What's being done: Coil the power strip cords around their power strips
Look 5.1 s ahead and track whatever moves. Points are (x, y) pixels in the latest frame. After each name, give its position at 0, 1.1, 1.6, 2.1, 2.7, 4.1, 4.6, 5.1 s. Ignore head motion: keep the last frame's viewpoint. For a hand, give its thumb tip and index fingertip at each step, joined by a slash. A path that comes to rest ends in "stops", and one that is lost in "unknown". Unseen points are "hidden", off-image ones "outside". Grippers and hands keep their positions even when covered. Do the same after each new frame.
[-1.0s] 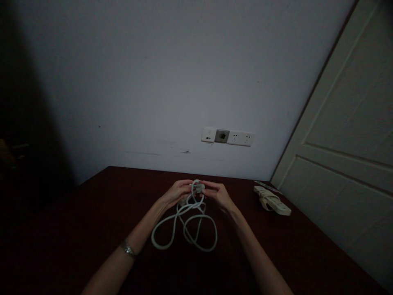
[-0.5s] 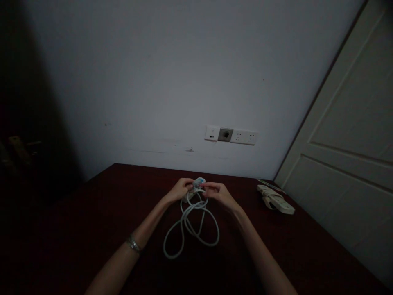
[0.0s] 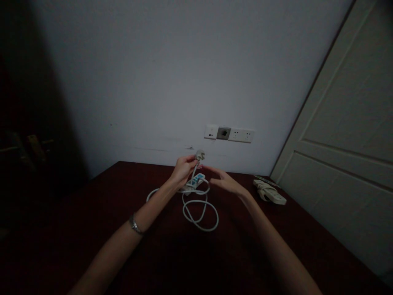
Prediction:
white power strip with blue sockets and cord: (195, 182) (192, 191) (192, 190) (191, 187) (190, 188) (193, 184) (187, 152) (174, 122)
left hand: (199, 162)/(201, 159) (178, 173)/(190, 187) (139, 215)/(132, 226) (150, 198)/(147, 206) (190, 170)/(193, 178) (193, 194)/(184, 186) (181, 162)/(179, 166) (161, 145)/(169, 145)
right hand: (207, 183)/(201, 170) (258, 105)/(258, 104) unknown

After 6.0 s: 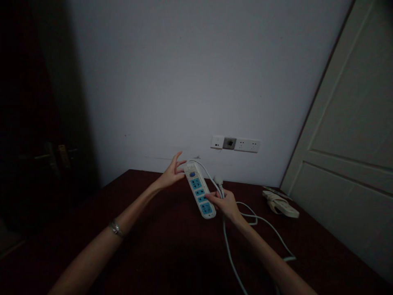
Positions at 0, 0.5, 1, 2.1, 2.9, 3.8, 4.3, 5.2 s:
white power strip with blue sockets and cord: (200, 191) (185, 173) (200, 183) (205, 188) (175, 160) (188, 169) (194, 184) (178, 171)
left hand: (190, 178)/(195, 169) (189, 168)/(187, 167) (199, 192)/(200, 182) (201, 195)/(202, 185) (179, 158)/(179, 157) (188, 168)/(187, 163) (199, 185)/(198, 183) (182, 166)/(181, 167)
right hand: (205, 195)/(209, 200) (223, 192)/(221, 200) (230, 204)/(223, 208) (237, 171)/(237, 173) (225, 199)/(226, 209) (233, 173)/(231, 181) (235, 186)/(230, 191) (231, 201)/(227, 207)

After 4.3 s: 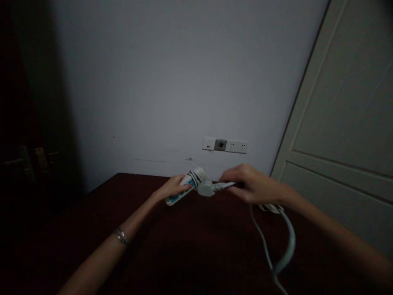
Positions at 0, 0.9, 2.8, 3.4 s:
white power strip with blue sockets and cord: (186, 186) (170, 174) (165, 176) (229, 242)
left hand: (191, 187)/(191, 185) (174, 168)/(173, 169) (167, 179)/(165, 173) (206, 259)/(205, 229)
right hand: (225, 186)/(220, 191) (222, 201)/(219, 207) unknown

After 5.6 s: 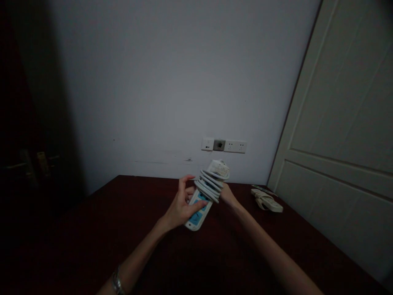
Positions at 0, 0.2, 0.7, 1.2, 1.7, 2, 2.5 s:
white power strip with blue sockets and cord: (206, 195) (199, 187) (197, 191) (205, 202) (195, 194) (197, 193) (190, 189)
left hand: (206, 202)/(195, 184) (200, 192)/(187, 180) (198, 191)/(187, 185) (197, 205)/(197, 183) (192, 195)/(188, 180) (199, 197)/(187, 184) (187, 191)/(177, 186)
right hand: (209, 187)/(212, 189) (214, 193)/(219, 197) (207, 197)/(207, 187) (226, 190)/(220, 188) (219, 199)/(217, 195) (205, 206)/(207, 198) (215, 207)/(212, 208)

